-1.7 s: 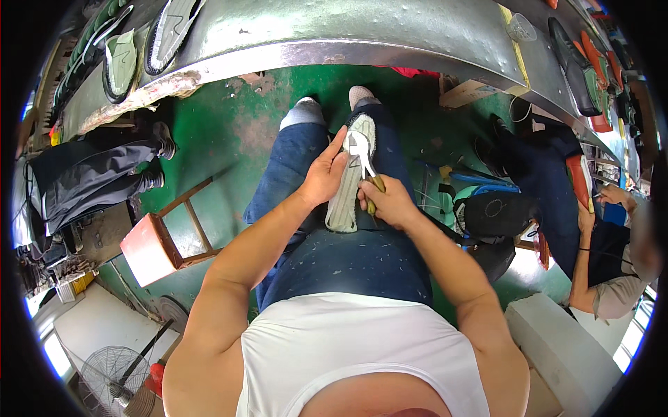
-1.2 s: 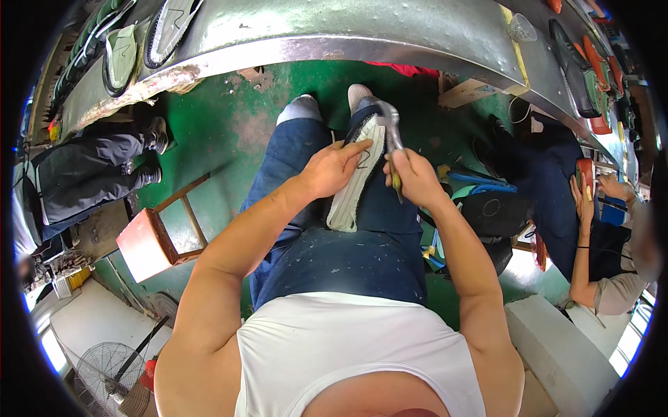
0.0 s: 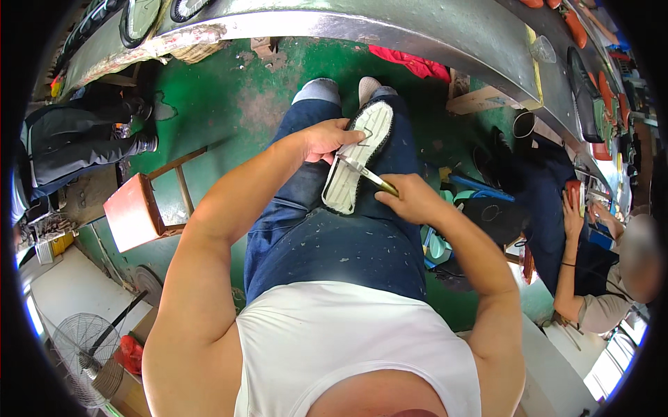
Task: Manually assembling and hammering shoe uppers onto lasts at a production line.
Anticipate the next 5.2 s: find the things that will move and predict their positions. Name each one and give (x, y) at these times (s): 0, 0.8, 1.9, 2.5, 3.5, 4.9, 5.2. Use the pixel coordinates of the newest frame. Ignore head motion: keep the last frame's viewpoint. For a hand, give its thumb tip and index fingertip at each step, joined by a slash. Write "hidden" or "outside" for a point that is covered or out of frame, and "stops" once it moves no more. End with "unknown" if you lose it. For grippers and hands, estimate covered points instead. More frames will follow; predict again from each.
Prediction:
metal lasting pliers with olive handles: (371, 176) (368, 178) (386, 206) (398, 177) (399, 159) (358, 160) (350, 144)
black laced shoe with white insole on green last: (358, 156) (357, 156) (363, 154) (332, 112) outside stops
black laced shoe with white insole on green last: (190, 7) (190, 7) (190, 7) (190, 7) outside (325, 162) (321, 156)
left hand: (367, 135)/(366, 135) (359, 148)/(361, 136) (354, 189)/(341, 142) (314, 131)/(318, 92) outside (325, 125)/(327, 95) (316, 120)/(317, 94)
right hand: (381, 196)/(384, 188) (380, 191)/(383, 181) (397, 225)/(402, 221) (400, 181)/(391, 189) (405, 167)/(391, 179) (358, 179)/(349, 176) (357, 168)/(358, 159)

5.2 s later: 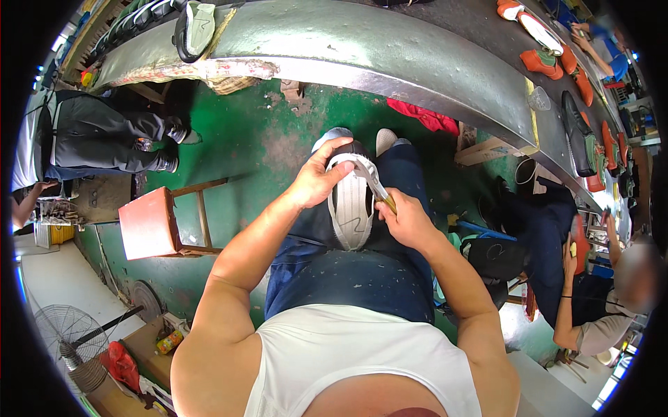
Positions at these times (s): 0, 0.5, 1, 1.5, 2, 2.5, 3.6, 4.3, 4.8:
metal lasting pliers with olive handles: (377, 188) (417, 203) (401, 190) (410, 180) (435, 208) (393, 224) (408, 187) (432, 213) (413, 213)
black laced shoe with white insole on green last: (352, 196) (361, 202) (371, 236) (378, 200) (391, 203) (390, 203) (392, 197) (406, 177) (381, 203)
left hand: (351, 164)/(352, 142) (358, 186)/(360, 153) (372, 259)/(369, 215) (358, 196)/(362, 187) (369, 228)/(379, 187) (369, 185)/(377, 188) (380, 211)/(383, 184) (393, 185)/(393, 128) (376, 171)/(387, 182)
right hand: (382, 208)/(383, 200) (405, 236)/(404, 216) (386, 216)/(387, 194) (389, 189)/(399, 188) (421, 230)/(423, 220) (406, 248)/(411, 235) (410, 204)/(417, 203) (420, 229)/(418, 226) (420, 237)/(421, 220)

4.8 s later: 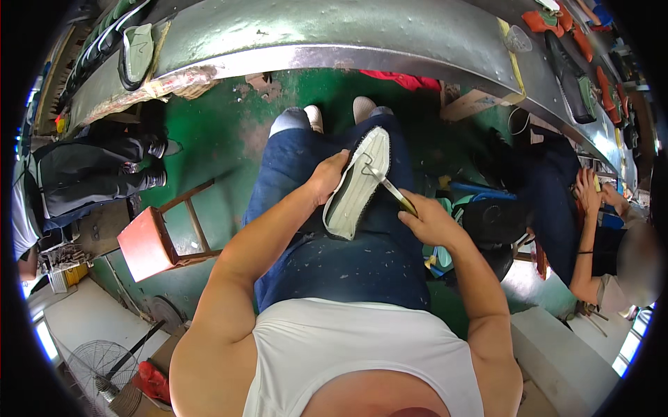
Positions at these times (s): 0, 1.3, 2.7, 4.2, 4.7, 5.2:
metal lasting pliers with olive handles: (390, 189) (380, 194) (381, 209) (390, 220) (394, 196) (439, 78)
black laced shoe with white insole on green last: (356, 182) (358, 184) (358, 185) (375, 178) (370, 179) (306, 141)
left hand: (346, 149)/(360, 157) (365, 157)/(356, 150) (374, 167)/(357, 155) (368, 206)/(347, 168) (366, 207)/(345, 167) (308, 105)/(307, 100)
right hand: (402, 214)/(401, 194) (376, 208)/(374, 216) (392, 226)/(397, 210) (400, 235)/(406, 240) (399, 209)/(404, 213) (439, 96)/(451, 78)

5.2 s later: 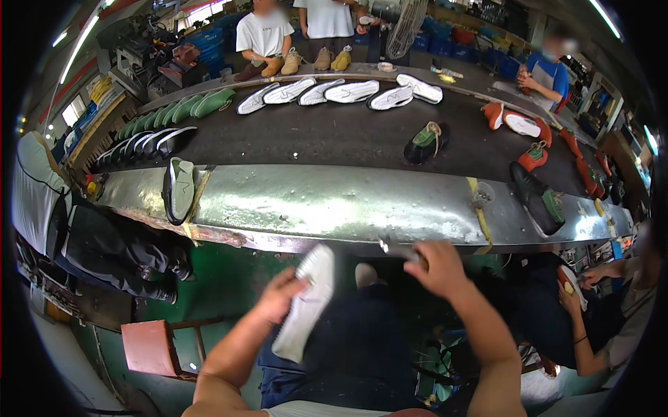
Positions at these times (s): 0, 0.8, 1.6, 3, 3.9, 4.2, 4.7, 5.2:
metal lasting pliers with olive handles: (405, 252) (343, 198) (349, 210) (331, 195) (373, 328) (379, 335) (343, 343) (348, 323)
black laced shoe with white insole on green last: (305, 303) (359, 112) (378, 152) stops
black shoe with white insole on last: (296, 89) (296, 89) (299, 96) (266, 153) (269, 194) (300, 310) (322, 338) (328, 337)
black shoe with white insole on last: (277, 96) (277, 96) (259, 103) (247, 132) (232, 178) stops
left hand: (306, 278)/(307, 271) (379, 136)/(384, 119) (283, 97)/(268, 92) (246, 153)/(231, 159) (285, 186)/(279, 152) (295, 295)/(284, 254) (310, 318)/(311, 292) (318, 311)/(320, 292)
right hand: (405, 267)/(415, 250) (353, 208)/(357, 189) (360, 217)/(361, 196) (339, 202)/(345, 188) (367, 344)/(372, 341) (370, 360)/(370, 349) (342, 365)/(339, 355) (353, 342)/(353, 338)

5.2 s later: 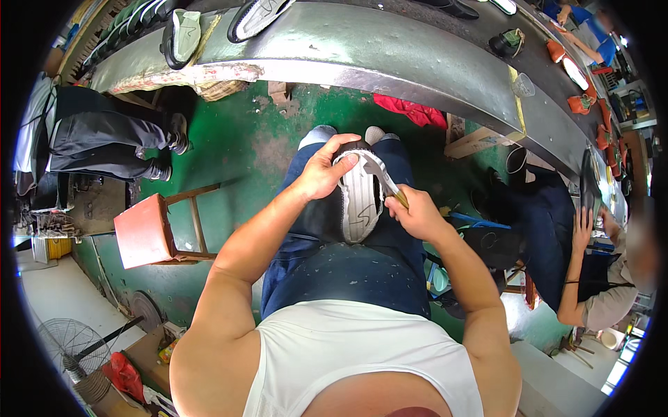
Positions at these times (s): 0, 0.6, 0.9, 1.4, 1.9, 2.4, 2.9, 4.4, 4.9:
metal lasting pliers with olive handles: (384, 179) (397, 194) (399, 158) (407, 135) (400, 173) (404, 182) (418, 200) (424, 184) (401, 188)
black shoe with white insole on last: (360, 194) (364, 191) (368, 189) (379, 195) (368, 188) (371, 189) (380, 192) stops
left hand: (356, 160)/(359, 138) (365, 153)/(368, 135) (372, 157)/(375, 137) (384, 179)/(384, 143) (369, 161)/(355, 169) (368, 173)/(360, 180) (363, 219)/(359, 180) (375, 197)/(390, 177) (378, 204)/(392, 182)
right hand: (388, 202)/(387, 197) (401, 215)/(401, 214) (400, 180)/(399, 182) (405, 154)/(402, 156) (385, 196)/(390, 195) (388, 205)/(397, 195) (416, 218)/(420, 209) (424, 209)/(426, 205) (406, 201)/(415, 201)

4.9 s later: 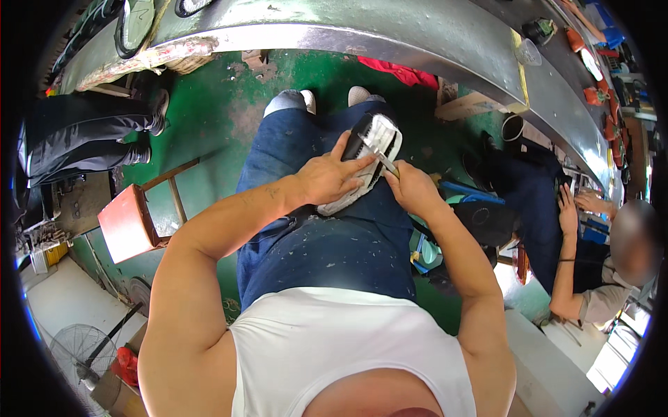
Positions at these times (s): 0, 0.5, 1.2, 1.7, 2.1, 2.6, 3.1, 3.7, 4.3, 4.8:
metal lasting pliers with olive handles: (382, 158) (382, 174) (402, 179) (377, 181) (381, 182) (381, 173) (375, 165) (377, 165) (400, 172) (385, 130)
black shoe with white insole on last: (362, 165) (358, 166) (348, 167) (350, 168) (353, 167) (358, 168) (353, 168) stops
left hand: (355, 178)/(370, 152) (341, 193)/(333, 146) (364, 148)/(358, 126) (342, 157)/(332, 154) (341, 155)/(333, 154) (347, 160)/(342, 159) (339, 139)/(356, 146) (356, 149)/(349, 128) (355, 153)/(366, 137) (356, 153)/(339, 126)
right hand: (387, 173)/(398, 172) (384, 193)/(386, 192) (397, 204)/(396, 196) (381, 203)/(379, 199) (386, 200)/(380, 199) (392, 205)/(389, 188) (388, 190)/(397, 186) (375, 187)/(373, 186) (400, 180)/(392, 190) (390, 152)/(391, 166)

